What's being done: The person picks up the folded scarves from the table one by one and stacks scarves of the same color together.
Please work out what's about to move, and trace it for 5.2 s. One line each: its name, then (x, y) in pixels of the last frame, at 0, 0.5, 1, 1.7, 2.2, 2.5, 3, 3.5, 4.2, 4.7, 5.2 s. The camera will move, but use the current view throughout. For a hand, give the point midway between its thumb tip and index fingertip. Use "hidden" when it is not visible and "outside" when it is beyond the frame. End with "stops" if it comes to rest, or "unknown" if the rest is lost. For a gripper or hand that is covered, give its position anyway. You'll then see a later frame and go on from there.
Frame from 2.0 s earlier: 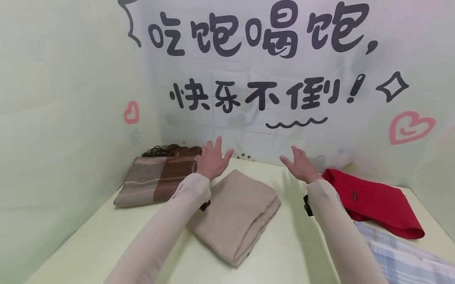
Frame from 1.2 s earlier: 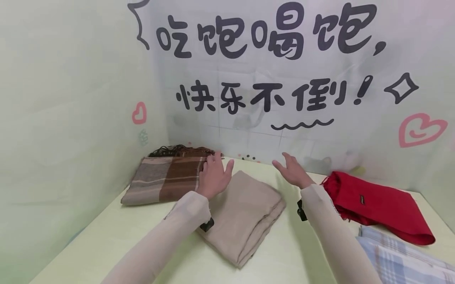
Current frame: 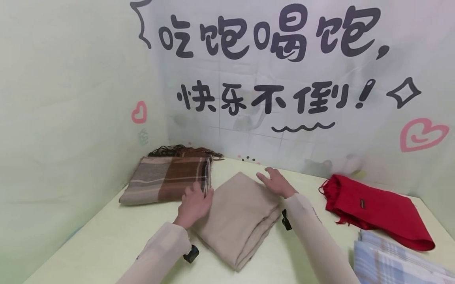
folded beige scarf: (238, 219) (238, 219) (238, 219) (236, 219) (235, 220) (235, 222) (233, 225) (231, 228) (227, 228) (221, 230) (220, 227)
left hand: (198, 185) (192, 197) (187, 205) (188, 211) (192, 213) (192, 210) (192, 209) (189, 208) (186, 204) (179, 199) (180, 194)
right hand: (256, 171) (255, 174) (253, 179) (247, 185) (247, 189) (247, 190) (247, 190) (247, 195) (248, 200) (246, 209) (247, 212)

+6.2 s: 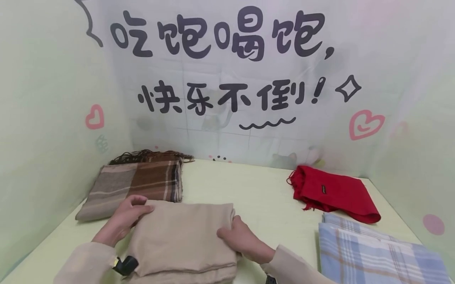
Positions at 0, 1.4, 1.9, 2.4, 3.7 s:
folded beige scarf: (183, 241) (168, 250) (168, 250) (169, 252) (168, 257)
left hand: (144, 203) (138, 215) (137, 216) unknown
right hand: (215, 229) (204, 261) (205, 264) (207, 267) (213, 261)

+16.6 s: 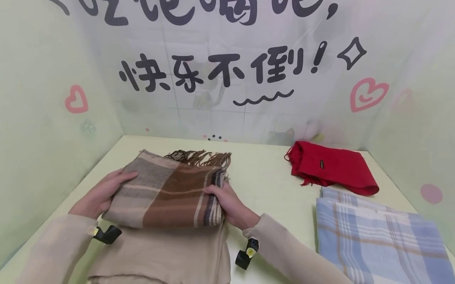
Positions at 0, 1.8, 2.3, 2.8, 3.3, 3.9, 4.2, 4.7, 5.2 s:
folded beige scarf: (164, 251) (162, 274) (170, 260) (173, 254) (172, 256) (177, 245) stops
brown plaid fringed scarf: (168, 192) (165, 222) (172, 209) (172, 205) (172, 207) (176, 200) (174, 199) (169, 201) (171, 204)
left hand: (134, 169) (129, 199) (136, 187) unknown
right hand: (197, 185) (198, 221) (202, 207) (204, 203) (203, 207) (205, 199) (205, 200) (205, 198) (208, 205)

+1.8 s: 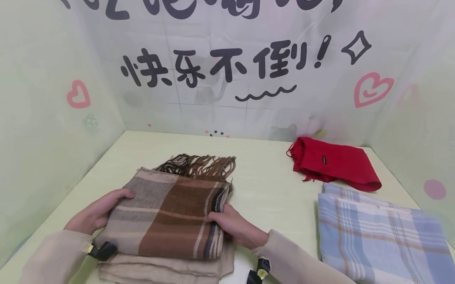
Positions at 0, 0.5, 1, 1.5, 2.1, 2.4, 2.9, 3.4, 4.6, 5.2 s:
folded beige scarf: (165, 267) (173, 254) (176, 248) (175, 249) (179, 239) (179, 239) (178, 243) (179, 242) (185, 222) (184, 222)
brown plaid fringed scarf: (168, 216) (174, 204) (175, 199) (174, 202) (178, 195) (177, 194) (171, 196) (173, 199) (179, 184) (179, 184)
left hand: (132, 194) (138, 182) unknown
right hand: (200, 215) (205, 202) (206, 198) (205, 202) (207, 195) (207, 195) (207, 193) (210, 200) (212, 182) (222, 183)

